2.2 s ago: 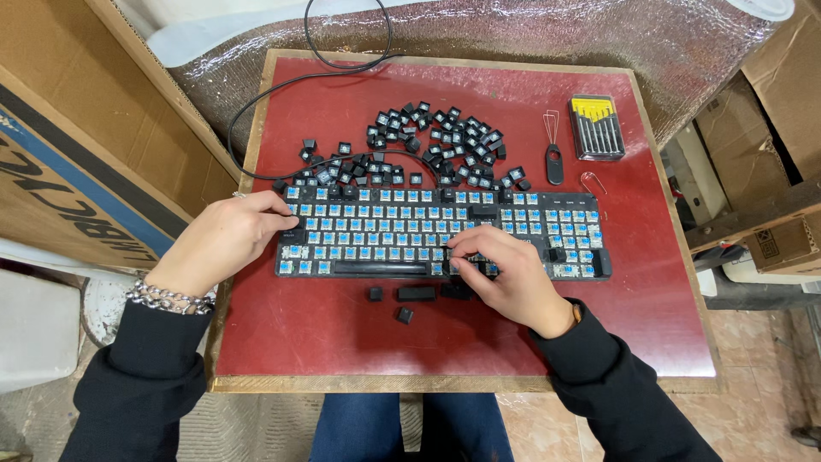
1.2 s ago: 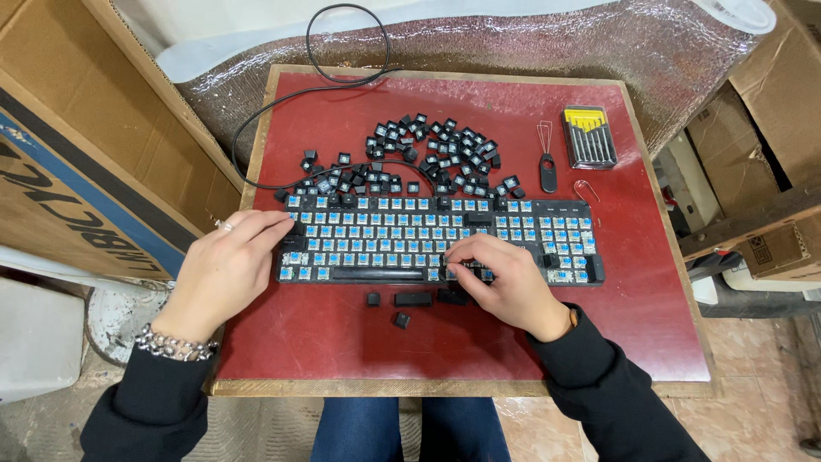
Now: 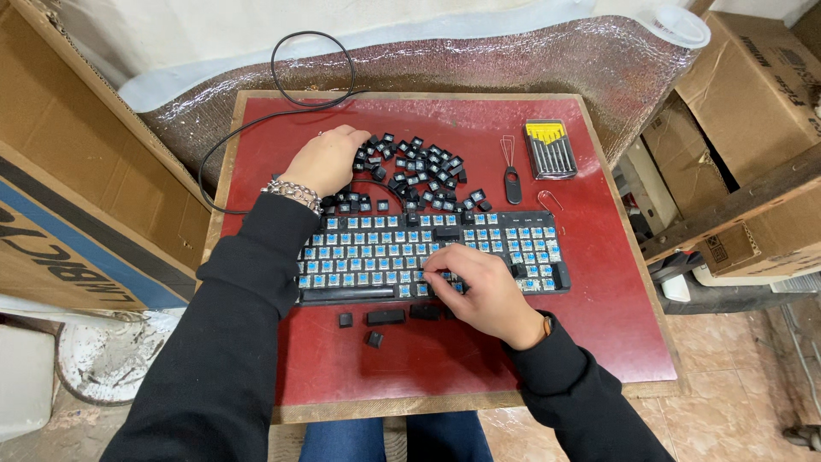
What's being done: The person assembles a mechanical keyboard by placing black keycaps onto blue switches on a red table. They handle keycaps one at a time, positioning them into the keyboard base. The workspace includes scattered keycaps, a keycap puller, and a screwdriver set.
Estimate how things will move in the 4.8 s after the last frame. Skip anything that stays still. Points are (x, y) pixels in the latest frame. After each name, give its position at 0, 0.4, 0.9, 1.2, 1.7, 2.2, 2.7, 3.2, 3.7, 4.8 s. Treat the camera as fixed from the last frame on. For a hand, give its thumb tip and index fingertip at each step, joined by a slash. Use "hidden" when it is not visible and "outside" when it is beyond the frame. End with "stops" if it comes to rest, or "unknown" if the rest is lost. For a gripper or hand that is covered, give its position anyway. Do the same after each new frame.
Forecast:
small black keycap: hidden hidden hidden hidden (411, 181) (425, 263) (468, 309) stops
left hand: (341, 160)/(365, 142) (349, 169)/(361, 160) (366, 160)/(371, 155) (374, 154)/(378, 146) (401, 185)/(405, 178) (408, 267)/(420, 266) (351, 218)/(364, 220) (331, 199)/(341, 195) (332, 203)/(342, 200) (306, 192)/(316, 187)
right hand: (430, 272)/(424, 275) (429, 275)/(423, 277) (431, 274)/(424, 277) (432, 275)/(425, 277) (443, 253)/(439, 245) (424, 274)/(423, 251) (472, 318)/(469, 304) (486, 321)/(479, 309) (494, 259)/(485, 245) (521, 175)/(513, 172)

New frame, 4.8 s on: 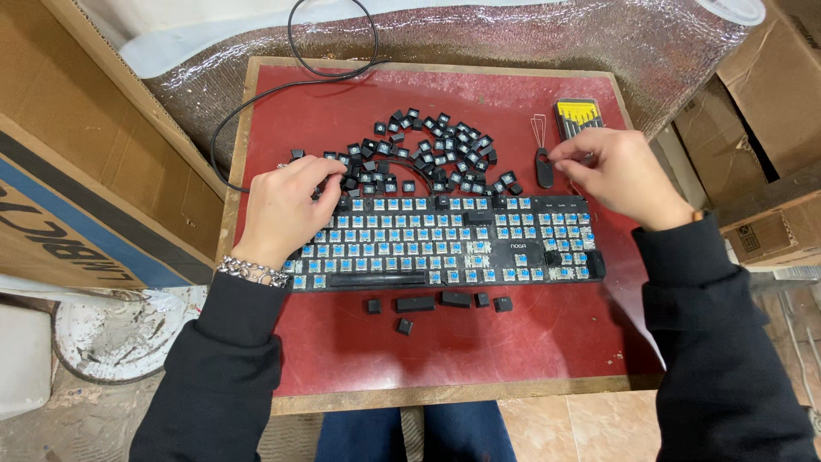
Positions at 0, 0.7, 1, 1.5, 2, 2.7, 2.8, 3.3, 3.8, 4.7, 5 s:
small black keycap: hidden (490, 163) (485, 164) (517, 222) (518, 310) (521, 307) (526, 306) (568, 252) (570, 252) (395, 240) (396, 236)
left hand: (333, 174)/(344, 169) (332, 171)/(341, 170) (334, 172)/(343, 171) (337, 173)/(346, 172) (339, 173)/(347, 172) (340, 172)/(349, 171) (339, 171)/(348, 171) (334, 176)/(345, 172) (336, 174)/(346, 172) (386, 250)/(402, 227) (388, 242)/(401, 229)
right hand: (560, 161)/(552, 157) (486, 176)/(482, 162) (480, 176)/(473, 165) (518, 233)/(510, 215) (524, 321)/(518, 311) (523, 321)/(526, 304) (527, 317)/(529, 304) (573, 261)/(579, 249) (570, 264)/(576, 246) (399, 254)/(404, 236) (402, 244)/(416, 236)

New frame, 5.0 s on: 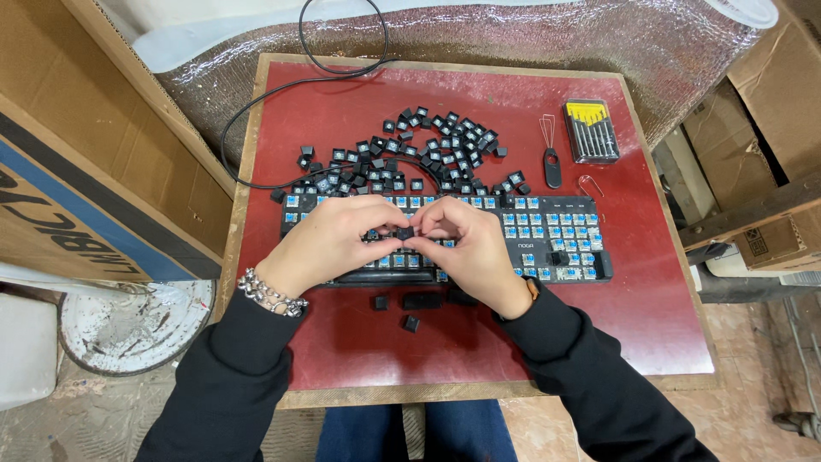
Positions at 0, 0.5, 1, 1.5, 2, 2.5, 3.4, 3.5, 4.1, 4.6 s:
small black keycap: (404, 234) (321, 206) (333, 216) stops
left hand: (395, 239)/(409, 227) (317, 207)/(325, 190) (323, 218)/(333, 203) (327, 220)/(337, 207) (325, 218)/(335, 202) (325, 220)/(334, 206) (326, 223)/(330, 207) (327, 223)/(330, 208) (328, 222)/(335, 207) (329, 219)/(337, 205)
right hand: (410, 242)/(423, 233) (431, 227)/(436, 226) (437, 236)/(438, 239) (436, 239)/(434, 242) stops

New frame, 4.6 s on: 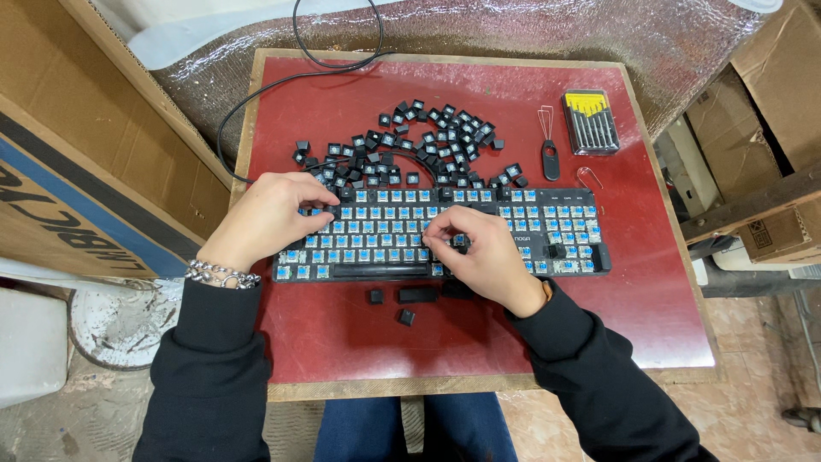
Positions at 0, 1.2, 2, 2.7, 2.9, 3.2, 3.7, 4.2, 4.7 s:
left hand: (327, 214)/(335, 200) (325, 216)/(331, 201) (324, 215)/(331, 205) (297, 184)/(310, 177) (293, 178)/(311, 174) (304, 187)/(326, 181) (300, 176)/(320, 176) (288, 176)/(311, 174) (280, 173)/(305, 172)
right hand: (431, 237)/(427, 237) (429, 240)/(426, 239) (425, 243)/(422, 242) (428, 240)/(426, 239) (432, 234)/(430, 233) (444, 213)/(441, 209) (443, 173)/(439, 166) (443, 143)/(443, 134) (417, 126)/(411, 115)

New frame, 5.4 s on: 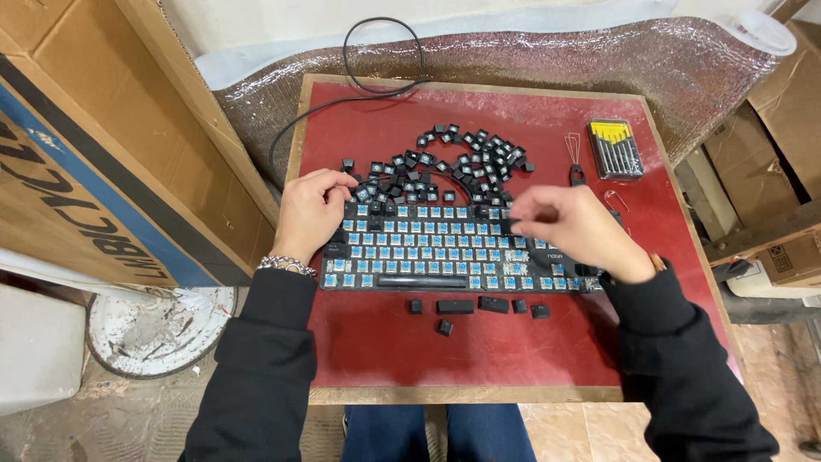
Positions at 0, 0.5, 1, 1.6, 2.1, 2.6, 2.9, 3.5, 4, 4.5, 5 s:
small black keycap: (509, 225) (563, 310) (559, 312) stops
small black keycap: hidden hidden hidden hidden hidden hidden (450, 163) (456, 167) (473, 219) (448, 304) (425, 321)
right hand: (516, 228)/(508, 214) (571, 318)/(561, 307) (565, 322)/(557, 308) (564, 320)/(555, 309) (539, 215)/(535, 212) (466, 158)/(463, 155) (458, 166)/(450, 158) (465, 168)/(457, 159) (483, 230)/(463, 211) (461, 304)/(441, 297) (427, 331)/(420, 308)

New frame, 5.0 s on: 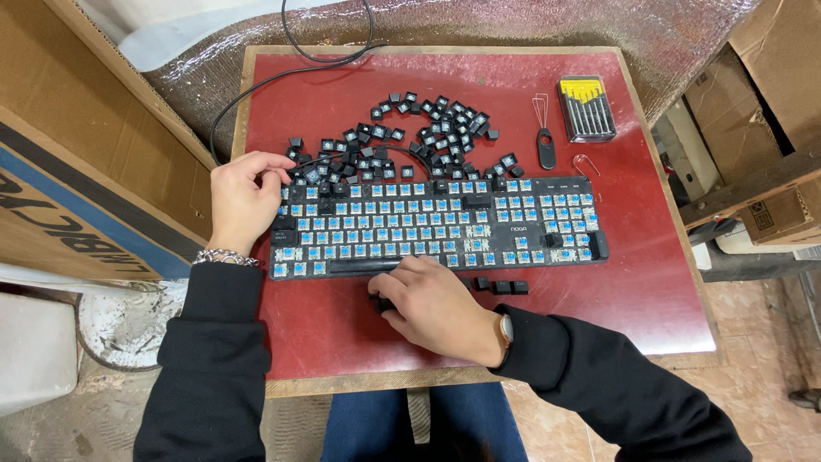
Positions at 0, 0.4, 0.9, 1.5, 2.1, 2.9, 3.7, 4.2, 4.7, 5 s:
wide black keycap: hidden hidden hidden hidden hidden (426, 195) (431, 285) (432, 303) stops
right hand: (385, 315)/(376, 293) (387, 280)/(389, 263) (382, 141)/(381, 129) (379, 139)/(380, 129) (384, 136)/(379, 127) (443, 200)/(430, 189) (447, 289)/(445, 278) (447, 305)/(447, 297) (449, 302)/(455, 292) (446, 199)/(446, 194)

